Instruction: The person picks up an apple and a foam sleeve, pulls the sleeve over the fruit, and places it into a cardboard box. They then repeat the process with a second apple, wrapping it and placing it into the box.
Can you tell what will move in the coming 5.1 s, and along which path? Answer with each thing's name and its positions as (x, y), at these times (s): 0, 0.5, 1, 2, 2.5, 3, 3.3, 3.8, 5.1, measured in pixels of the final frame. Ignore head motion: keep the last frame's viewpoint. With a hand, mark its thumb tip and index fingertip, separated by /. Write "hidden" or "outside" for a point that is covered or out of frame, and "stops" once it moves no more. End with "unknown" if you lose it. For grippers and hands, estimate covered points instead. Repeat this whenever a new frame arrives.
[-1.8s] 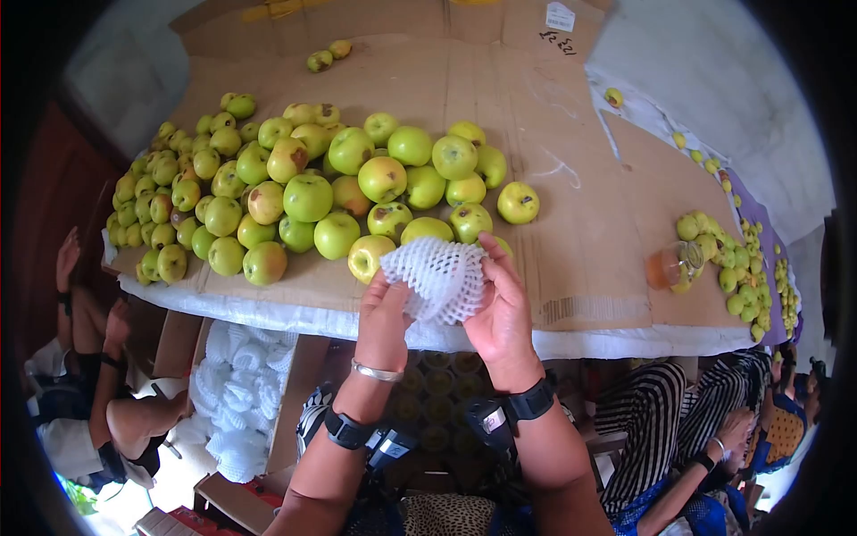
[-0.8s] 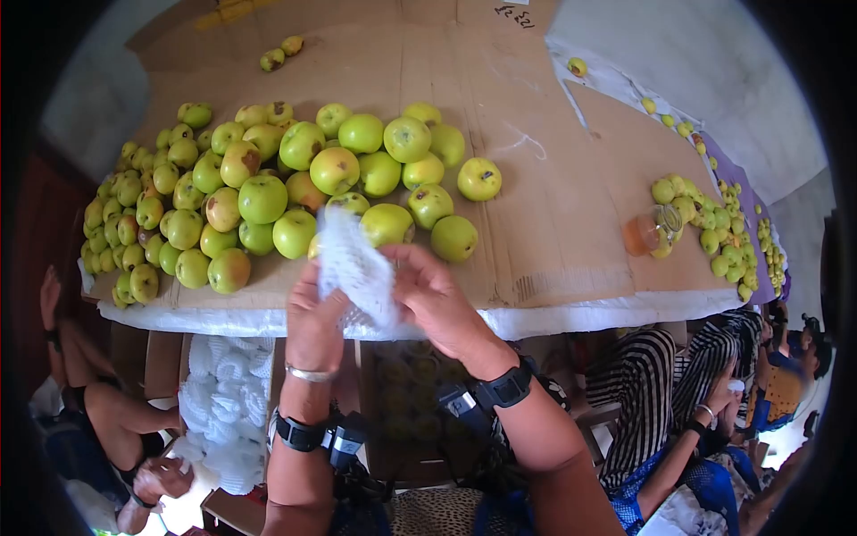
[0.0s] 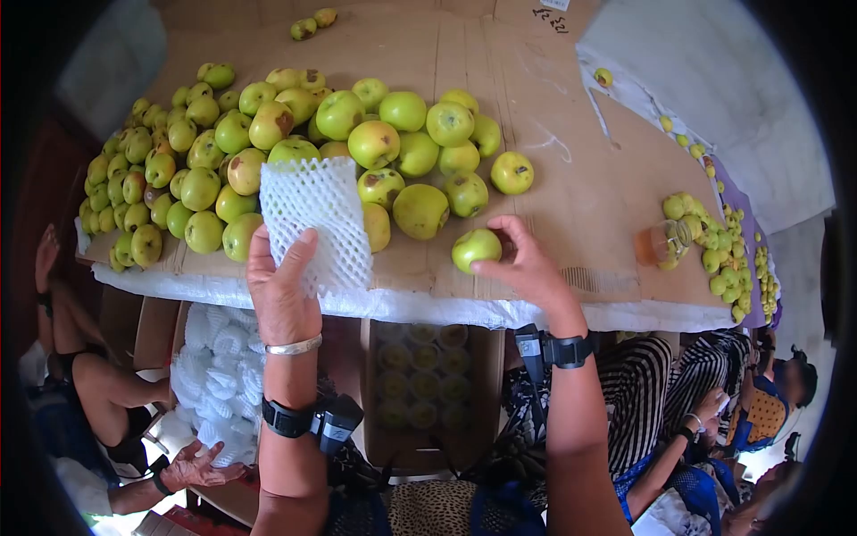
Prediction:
white foam net sleeve: (316, 224) (358, 231) (428, 281) (431, 236) (450, 237) (409, 238) (417, 234) (433, 238) (425, 223)
green apple: (477, 251) (501, 238) (549, 227) (511, 275) (483, 286) (458, 300) (468, 289) (472, 264) (436, 241)
left hand: (306, 235)/(289, 216) (355, 243)/(328, 210) (420, 295)/(403, 246) (454, 287)/(434, 251) (452, 288)/(442, 250) (429, 264)/(412, 255) (427, 265)/(419, 257) (431, 270)/(425, 258) (434, 264)/(391, 222)
right hand: (476, 263)/(488, 225) (492, 270)/(506, 209) (566, 246)/(530, 195) (536, 296)/(488, 230) (512, 310)/(472, 240) (473, 344)/(452, 251) (488, 304)/(454, 248) (465, 296)/(477, 210) (468, 275)/(471, 259)

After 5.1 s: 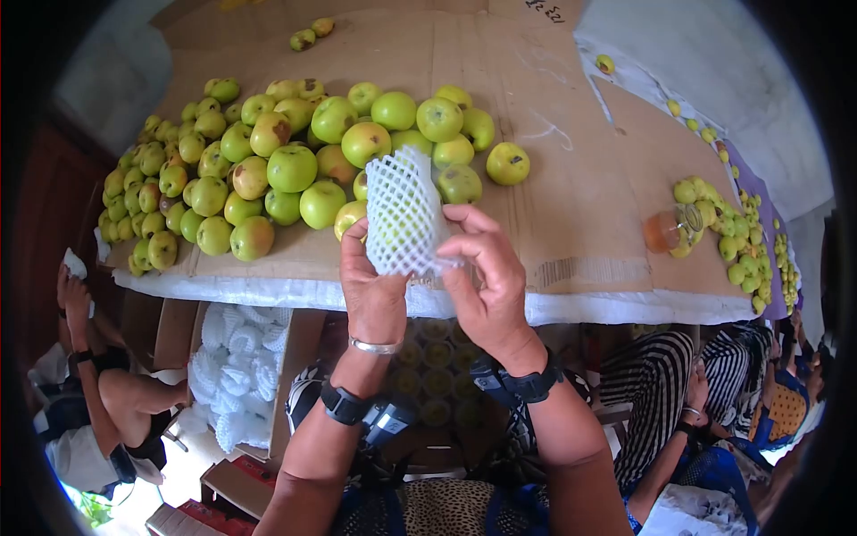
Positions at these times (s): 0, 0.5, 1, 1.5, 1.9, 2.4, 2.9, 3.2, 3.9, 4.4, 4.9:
white foam net sleeve: (403, 214) (404, 224) (446, 218) (451, 237) (425, 286) (421, 291) (393, 273) (377, 274) (435, 267) (404, 281) (406, 277)
green apple: (403, 228) (402, 229) (446, 226) (448, 228) (414, 278) (411, 280) (389, 269) (366, 268) (418, 267) (397, 279) (401, 272)
left hand: (416, 254)/(375, 216) (419, 243)/(361, 212) (413, 265)/(411, 230) (435, 301)/(408, 265) (380, 248)/(400, 229) (368, 238)/(387, 229) (347, 243)/(386, 226) (317, 244)/(356, 211) (343, 231)/(400, 222) (343, 237)/(386, 221) (344, 236)/(382, 227)
right hand: (447, 263)/(447, 246) (419, 290)/(448, 206) (442, 255)/(472, 201) (460, 241)/(459, 210) (415, 296)/(419, 245) (412, 305)/(408, 252) (432, 290)/(421, 239) (399, 326)/(427, 217) (391, 320)/(425, 211) (383, 332)/(412, 222) (423, 284)/(424, 232)

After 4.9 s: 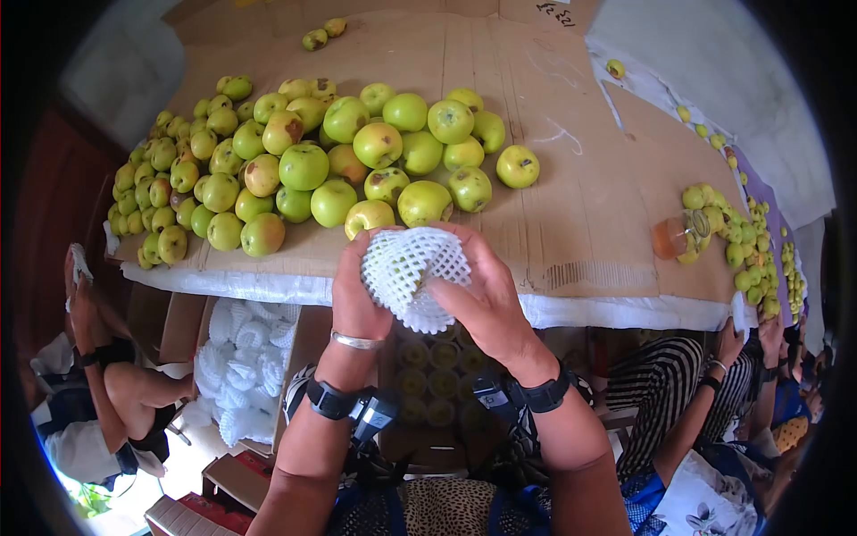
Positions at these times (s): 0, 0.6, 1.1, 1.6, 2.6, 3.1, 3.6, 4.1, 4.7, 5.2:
white foam net sleeve: (415, 276) (421, 278) (418, 280) (412, 273) (419, 277) (427, 286) (422, 294) (390, 270) (401, 269) (410, 276)
green apple: (410, 271) (415, 275) (413, 275) (408, 270) (414, 276) (426, 282) (420, 295) (389, 260) (406, 256) (416, 269)
left hand: (354, 235)/(392, 226) (370, 246)/(403, 231) (363, 242)/(394, 230) (358, 237)/(382, 227) (367, 234)/(404, 228) (397, 248)/(422, 245) (402, 250)/(427, 246) (347, 237)/(390, 232) (361, 238)/(400, 225) (365, 253)/(400, 226)
right hand: (431, 283)/(434, 232) (438, 286)/(445, 260) (407, 300)/(422, 245) (408, 286)/(433, 224) (440, 290)/(444, 263) (422, 304)/(436, 244) (438, 283)/(446, 250) (446, 284)/(438, 258) (419, 302)/(432, 290) (389, 326)/(446, 217)

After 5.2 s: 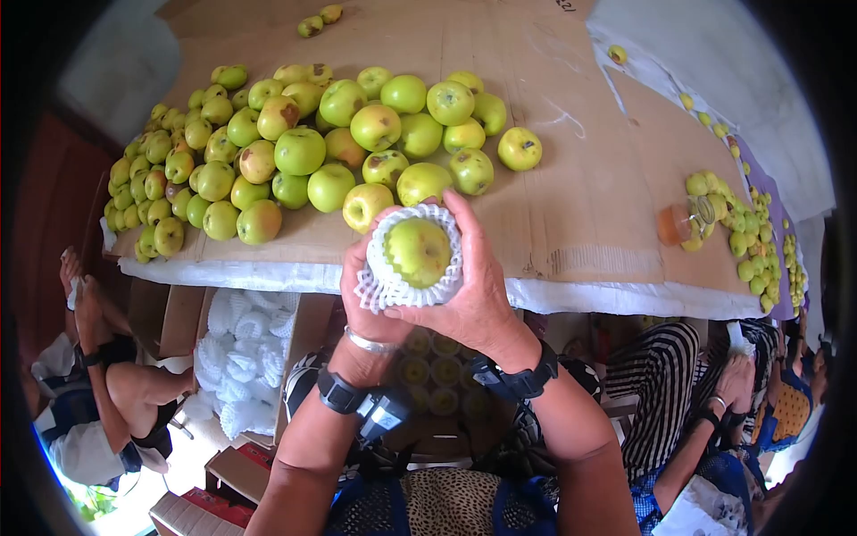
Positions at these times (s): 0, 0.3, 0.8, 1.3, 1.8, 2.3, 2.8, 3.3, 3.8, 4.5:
white foam net sleeve: (411, 260) (428, 249) (411, 241) (425, 251) (421, 250) (407, 265) (424, 270) (415, 271) (441, 279) (410, 263)
green apple: (416, 252) (438, 244) (409, 237) (426, 247) (425, 248) (405, 261) (424, 267) (414, 267) (443, 278) (413, 262)
left hand: (363, 236)/(400, 208) (372, 222)/(413, 205) (420, 245)/(399, 203) (437, 262)/(416, 208) (431, 258)/(430, 218) (403, 263)/(408, 227) (381, 261)/(417, 230) (360, 252)/(401, 230) (403, 263)/(432, 248) (385, 251)/(393, 232)
right hand: (389, 313)/(448, 198) (408, 290)/(467, 188) (427, 270)/(473, 172) (468, 226)/(442, 202) (464, 229)/(439, 219) (492, 237)/(474, 219) (448, 280)/(445, 258) (439, 276)/(437, 253) (455, 256)/(445, 244) (427, 277)/(435, 235)

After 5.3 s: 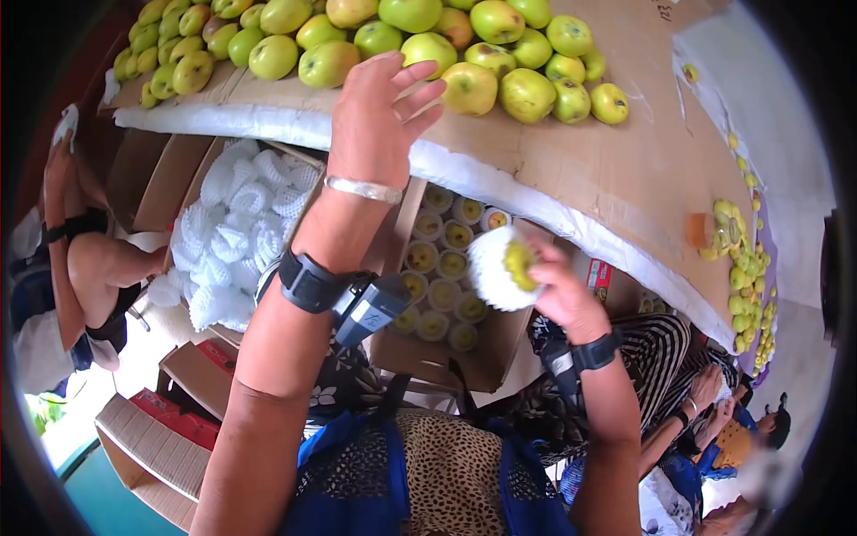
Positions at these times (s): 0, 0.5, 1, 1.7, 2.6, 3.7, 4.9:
white foam net sleeve: (501, 268) (456, 211) hidden hidden hidden hidden hidden
green apple: (517, 265) (457, 210) hidden hidden hidden hidden hidden
left hand: (380, 55)/(400, 58) (353, 62)/(374, 57) (347, 79)/(362, 74) (374, 73)/(383, 71) (352, 56)/(361, 55) (472, 84)/(468, 77) (279, 203)/(274, 185)
right hand: (532, 263)/(502, 234) (464, 202)/(468, 199) (452, 195)/(448, 195) (447, 211)/(454, 208) (455, 236)/(459, 228) (571, 188)/(552, 170) (530, 196)/(529, 178)

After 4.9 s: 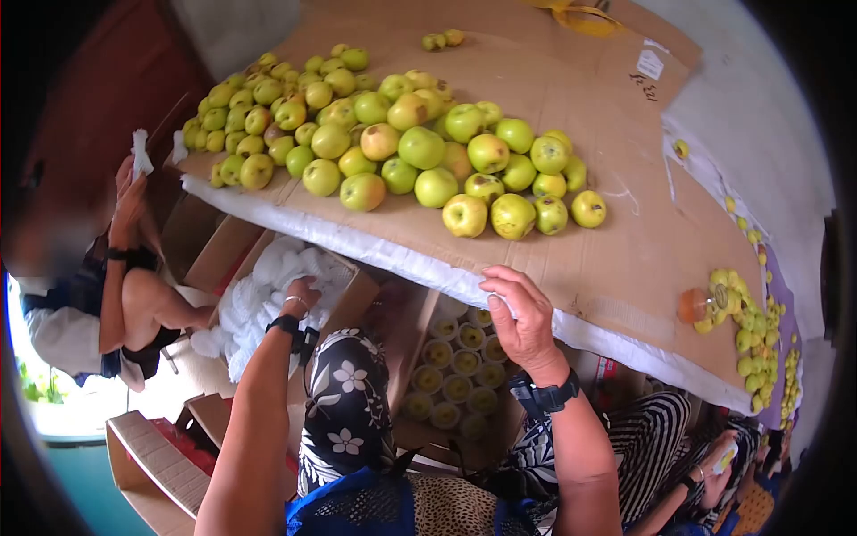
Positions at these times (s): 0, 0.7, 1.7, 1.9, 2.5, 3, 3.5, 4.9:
white foam net sleeve: hidden (356, 314) (496, 299) (492, 293) (502, 276) (495, 271) (490, 258) (496, 274)
left hand: (317, 293)/(315, 277) (342, 281)/(351, 261) (496, 286)/(496, 284) (482, 269)/(496, 258) (481, 281)/(492, 261) (463, 265)/(469, 247) (474, 274)/(486, 253) (478, 252)/(487, 243)
right hand: (490, 298)/(489, 286) (462, 313)/(459, 295) (530, 274)/(511, 270) (518, 272)/(502, 268) (538, 255)/(521, 251) (522, 261)/(515, 263) (500, 277)/(503, 277) (529, 244)/(524, 232)

